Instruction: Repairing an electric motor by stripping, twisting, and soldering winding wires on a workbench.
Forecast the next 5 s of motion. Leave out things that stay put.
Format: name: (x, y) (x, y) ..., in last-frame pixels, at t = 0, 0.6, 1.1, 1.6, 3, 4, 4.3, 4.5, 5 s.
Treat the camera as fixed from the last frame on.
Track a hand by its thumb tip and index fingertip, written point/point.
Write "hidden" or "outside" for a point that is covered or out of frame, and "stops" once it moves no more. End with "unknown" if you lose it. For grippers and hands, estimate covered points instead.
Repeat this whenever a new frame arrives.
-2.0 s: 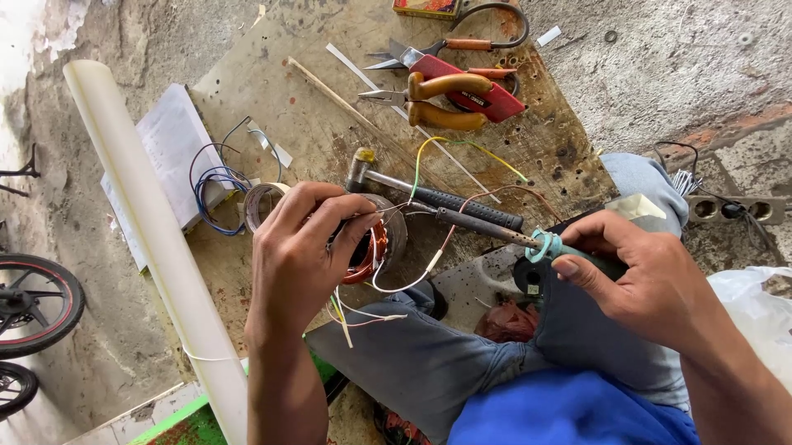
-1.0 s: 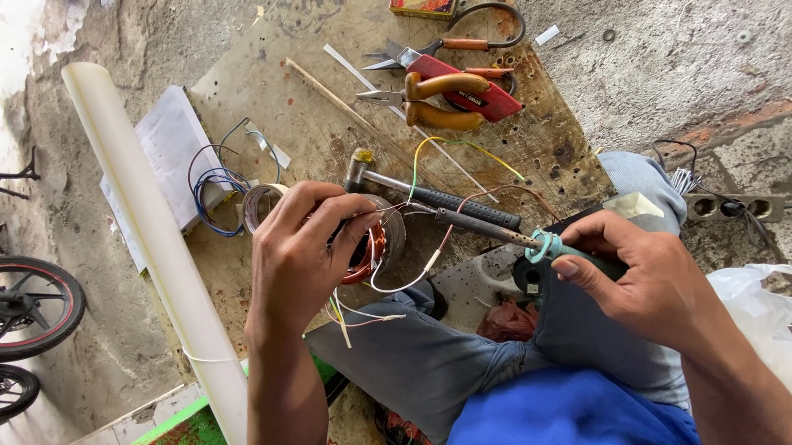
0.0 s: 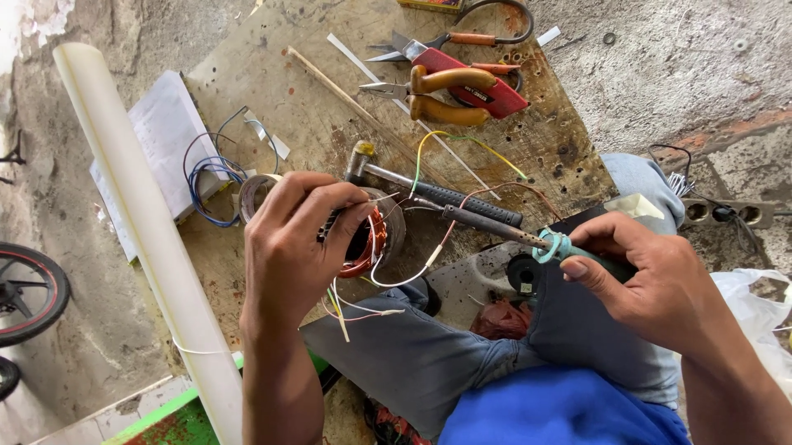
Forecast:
teal-handled soldering iron: (548, 246) (575, 241) (594, 251) (588, 243) (590, 242) (587, 249) (579, 244) (581, 244) (645, 231)
left hand: (370, 200)/(361, 192) (279, 216)/(274, 220) (262, 232)/(260, 236) (279, 230)/(278, 231) (283, 235)/(283, 235) (296, 234)/(294, 235) (309, 233)/(303, 232) (316, 234)/(311, 233) (283, 238)/(279, 242)
right hand: (569, 267)/(575, 254) (571, 261)/(575, 243) (577, 280)/(598, 242) (561, 276)/(590, 240) (559, 275)/(588, 242) (555, 279)/(582, 252) (548, 268)/(578, 248) (550, 269)/(580, 247) (615, 262)/(664, 226)

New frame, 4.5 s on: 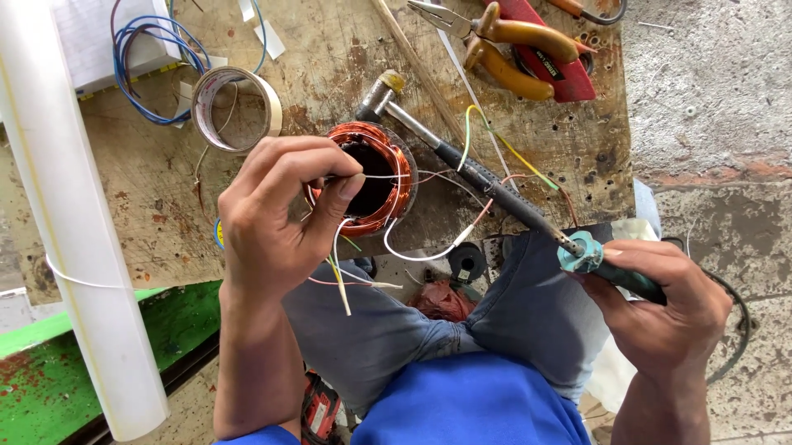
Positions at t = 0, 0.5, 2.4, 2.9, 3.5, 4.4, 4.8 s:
teal-handled soldering iron: (578, 252) (634, 254) (550, 110) hidden hidden hidden hidden
blue spool of solder wire: (222, 232) (222, 232) hidden (243, 246) (130, 255) (773, 312) outside
left hand: (355, 171)/(348, 167) (304, 162)/(294, 166) (164, 191)/(150, 190) (241, 236)/(202, 205) (118, 299)/(72, 265) (373, 305)/(359, 184) (229, 273)/(281, 164)
right hand: (570, 274)/(615, 260) (627, 280)/(686, 257) (622, 252)/(627, 238) (640, 244)/(631, 242) (698, 220)/(730, 208) outside/(766, 264) (658, 371)/(702, 403)

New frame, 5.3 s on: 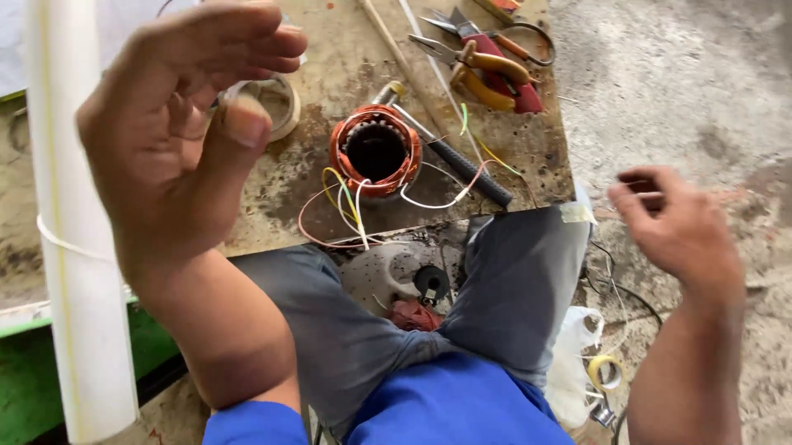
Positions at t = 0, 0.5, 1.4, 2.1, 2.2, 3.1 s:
yellow-green lead wire: (476, 138) (476, 138) (507, 150) (513, 143) (509, 143) (488, 153)
piece of masking tape: (577, 213) (588, 211) (492, 60) (509, 31) (510, 30) (490, 52)
left hand: (256, 113)/(259, 15) (354, 92)/(358, 59) (429, 135)/(426, 127) (418, 106)/(427, 100) (417, 101)/(428, 102) (427, 117)/(428, 107)
right hand: (612, 193)/(619, 180) (607, 215)/(623, 194) (484, 116)/(484, 92) (474, 85)/(481, 65) (475, 85)/(481, 65) (463, 108)/(470, 84)

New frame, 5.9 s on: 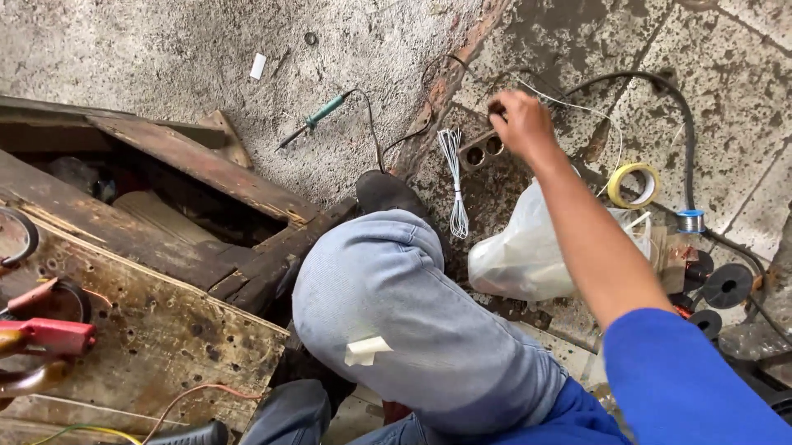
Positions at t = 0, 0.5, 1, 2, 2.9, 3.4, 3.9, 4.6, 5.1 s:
yellow-green lead wire: (80, 430) (80, 430) (80, 430) (151, 249) (319, 278) (310, 281) (316, 274) (343, 274) (365, 272)
black power plug: (497, 109) (500, 144) (479, 149) hidden hidden hidden hidden hidden hidden
right hand: (494, 120)/(495, 108) (503, 146)/(505, 143) (493, 139)/(498, 147) outside outside outside outside outside outside

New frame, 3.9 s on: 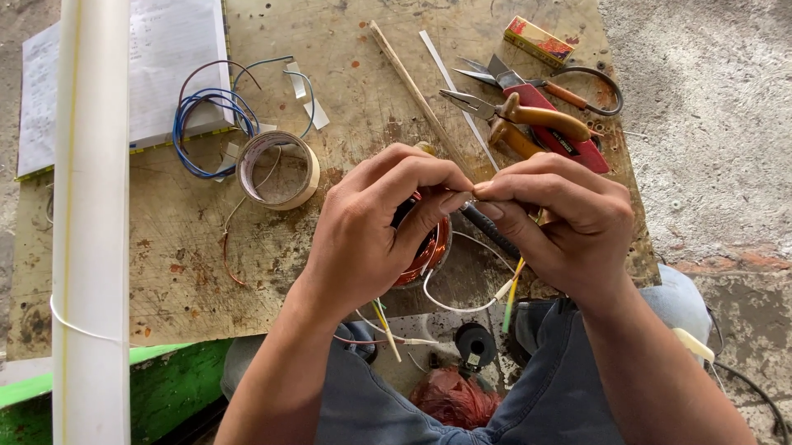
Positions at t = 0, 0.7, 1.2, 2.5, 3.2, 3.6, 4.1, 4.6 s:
yellow-green lead wire: (519, 269) (537, 289) (557, 304) (539, 306) (537, 290) (533, 278) (528, 303) (545, 323)
left hand: (461, 193)/(465, 183) (465, 200)/(468, 188) (459, 191)/(460, 185) (455, 196)/(458, 191) (446, 194)/(455, 194) (451, 198)/(454, 194) (448, 199)/(451, 191) (452, 197)/(457, 195)
right hand: (480, 198)/(483, 190) (489, 197)/(495, 189) (481, 195)/(480, 191) (474, 189)/(479, 182) (481, 191)/(488, 185) (480, 184)/(483, 180) (474, 192)/(470, 186) (468, 188)/(475, 174)

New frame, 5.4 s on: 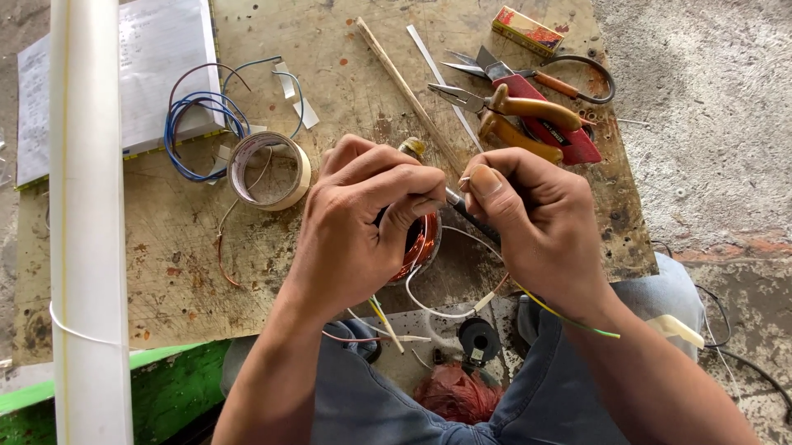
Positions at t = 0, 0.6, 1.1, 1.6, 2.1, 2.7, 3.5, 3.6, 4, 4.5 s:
yellow-green lead wire: (535, 299) (552, 310) (526, 313) (500, 222) (464, 237) (455, 244) (473, 236) (472, 242) (469, 257) (482, 254)
left hand: (432, 188)/(441, 198) (450, 193)/(444, 180) (432, 180)/(435, 181) (426, 176)/(427, 186) (436, 179)/(436, 182) (428, 174)/(429, 182) (452, 192)/(440, 177) (455, 197)/(443, 180) (457, 208)/(445, 188) (435, 198)/(438, 184)
right hand: (478, 171)/(464, 188) (469, 188)/(471, 178) (456, 190)/(459, 185) (442, 186)/(453, 180) (452, 189)/(449, 180) (446, 182)/(445, 173) (465, 189)/(460, 169) (460, 199)/(458, 178) (458, 213)/(460, 203) (489, 193)/(481, 169)

